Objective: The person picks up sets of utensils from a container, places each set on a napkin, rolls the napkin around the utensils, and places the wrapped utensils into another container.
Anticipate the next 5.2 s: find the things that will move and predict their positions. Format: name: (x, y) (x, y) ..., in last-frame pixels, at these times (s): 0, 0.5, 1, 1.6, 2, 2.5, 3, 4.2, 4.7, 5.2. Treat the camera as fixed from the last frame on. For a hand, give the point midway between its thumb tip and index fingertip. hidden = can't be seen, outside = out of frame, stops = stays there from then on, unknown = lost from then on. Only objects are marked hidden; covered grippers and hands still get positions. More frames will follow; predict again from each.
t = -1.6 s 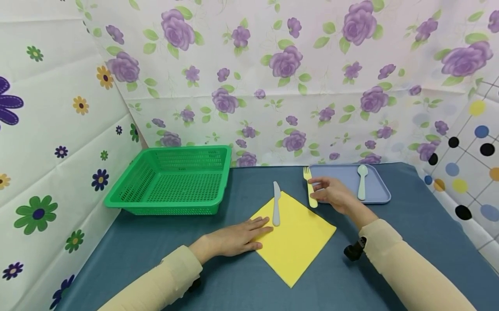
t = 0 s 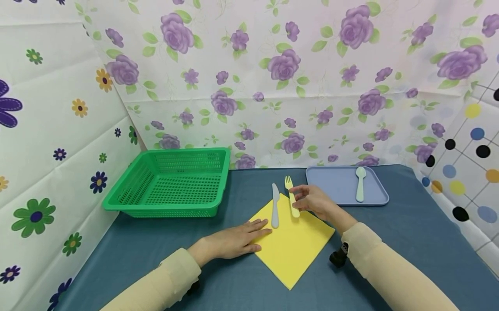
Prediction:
yellow plastic fork: (292, 197) (288, 199) (287, 201) (283, 204) stops
right hand: (287, 196) (283, 198) (281, 199) (278, 203) (277, 205) (276, 206) (277, 207) (276, 206) (280, 205) (280, 204)

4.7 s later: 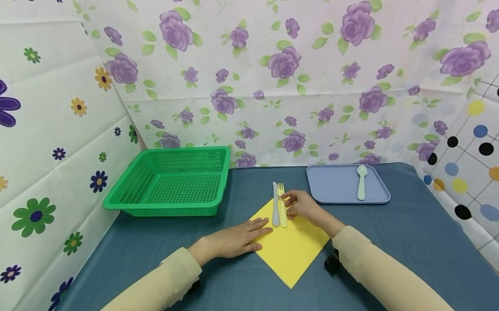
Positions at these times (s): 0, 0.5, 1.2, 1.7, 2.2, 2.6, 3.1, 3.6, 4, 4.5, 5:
right hand: (280, 203) (281, 203) (290, 190) (304, 183) (318, 179) (327, 176) (338, 173) (348, 172) (354, 172) (356, 174) (355, 180)

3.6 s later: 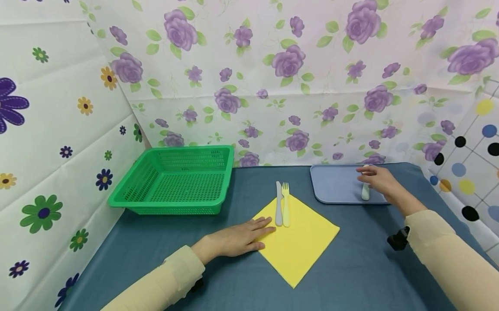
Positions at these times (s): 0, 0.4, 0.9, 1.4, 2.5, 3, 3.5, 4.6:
pale green plastic spoon: (366, 185) (366, 185) (366, 185) (366, 182) (366, 182) (364, 180) (354, 178) (343, 176)
right hand: (352, 172) (359, 172) (360, 174) (359, 180) (358, 181) (356, 179) (346, 176) (335, 174)

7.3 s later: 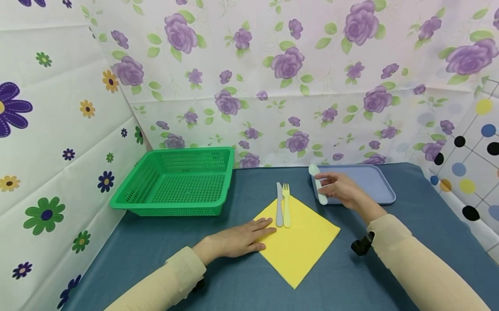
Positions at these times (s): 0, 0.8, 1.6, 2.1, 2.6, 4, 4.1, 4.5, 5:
pale green plastic spoon: (318, 184) (310, 188) (304, 192) (300, 196) (297, 201) (295, 206) stops
right hand: (312, 182) (303, 186) (298, 191) (295, 194) (291, 199) (288, 204) stops

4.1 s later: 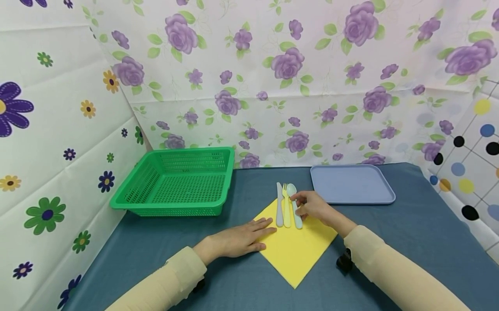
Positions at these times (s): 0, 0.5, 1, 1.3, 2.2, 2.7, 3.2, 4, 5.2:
right hand: (288, 204) (288, 205) (288, 204) (287, 204) (287, 203) (288, 203) (290, 201) (295, 196) (299, 217)

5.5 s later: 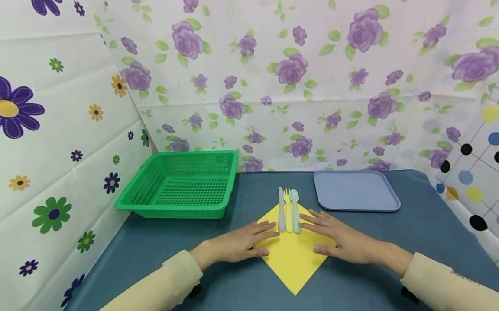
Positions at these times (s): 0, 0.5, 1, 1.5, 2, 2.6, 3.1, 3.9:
left hand: (271, 241) (272, 253) (271, 257) (272, 256) (271, 255) (268, 254) (267, 257) (266, 257)
right hand: (302, 234) (303, 254) (301, 259) (301, 260) (301, 260) (307, 265) stops

